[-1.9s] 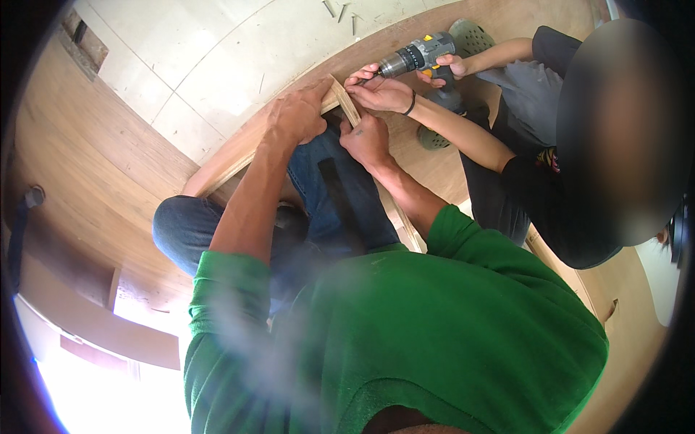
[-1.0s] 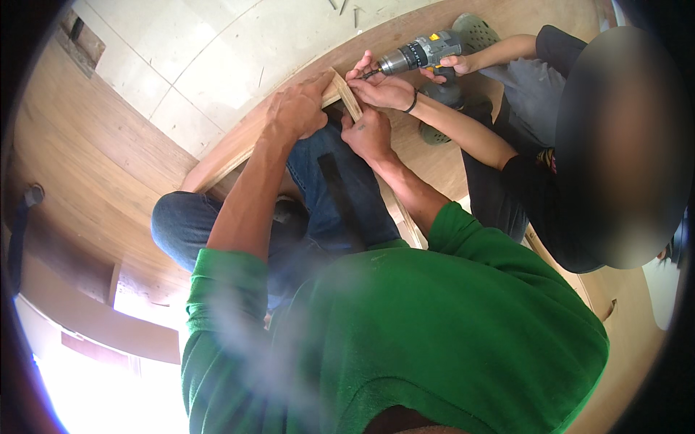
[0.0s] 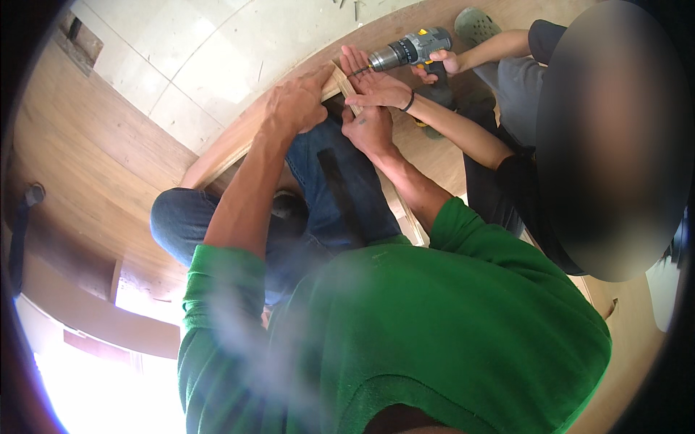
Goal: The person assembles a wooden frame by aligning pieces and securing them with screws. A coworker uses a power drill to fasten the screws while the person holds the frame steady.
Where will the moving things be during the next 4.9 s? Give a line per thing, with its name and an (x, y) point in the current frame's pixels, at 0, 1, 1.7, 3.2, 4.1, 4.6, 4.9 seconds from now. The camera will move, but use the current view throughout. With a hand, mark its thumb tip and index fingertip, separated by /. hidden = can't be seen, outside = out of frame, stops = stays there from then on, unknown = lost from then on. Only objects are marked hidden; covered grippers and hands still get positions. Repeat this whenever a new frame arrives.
plywood box frame: (330, 88) (330, 88) (308, 92) (325, 99) (319, 97) (308, 96) (316, 90)
left hand: (314, 108)/(329, 65) (312, 108)/(330, 64) (291, 83)/(294, 64) (314, 126)/(319, 66) (308, 122)/(315, 66) (304, 81)/(312, 67) (303, 80)/(312, 69)
right hand: (345, 110)/(349, 91) (343, 107)/(342, 58) (345, 111)/(347, 89) (352, 55)/(338, 68) (344, 133)/(340, 115) (319, 105)/(317, 90) (314, 89)/(310, 74)

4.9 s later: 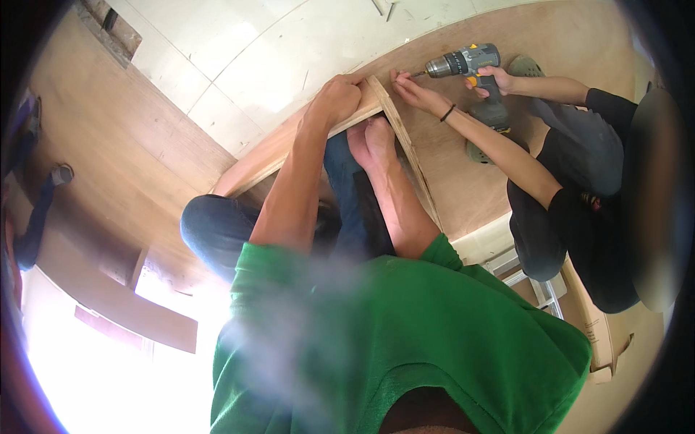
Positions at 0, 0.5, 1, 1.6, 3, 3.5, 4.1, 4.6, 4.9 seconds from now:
left hand: (354, 90)/(362, 79) (361, 92)/(371, 82) (363, 90)/(371, 80) (362, 127)/(358, 93) (354, 139)/(351, 118) (354, 143)/(351, 117) (356, 142)/(352, 116) (356, 138)/(353, 114) (357, 135)/(355, 113)
right hand: (365, 101)/(360, 85) (371, 98)/(364, 84) (372, 100)/(366, 85) (368, 111)/(358, 98) (389, 122)/(393, 98) (389, 124)/(393, 100) (390, 126)/(396, 106) (392, 124)/(397, 101) (394, 124)/(398, 99)

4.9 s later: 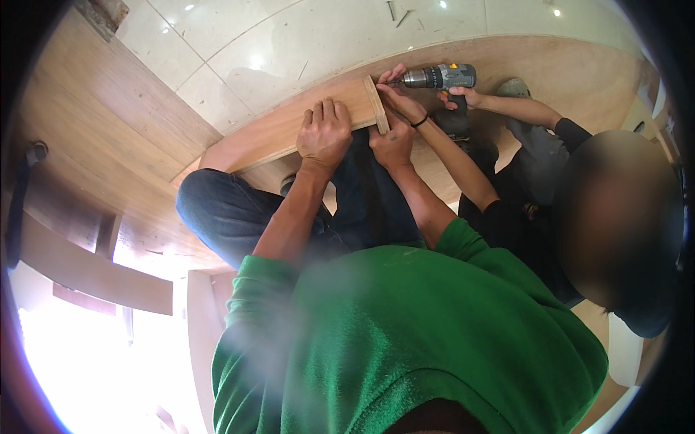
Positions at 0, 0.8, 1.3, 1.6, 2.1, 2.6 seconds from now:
left hand: (334, 125)/(336, 107) (337, 124)/(338, 106) (341, 122)/(340, 107) (343, 117)/(340, 107) stops

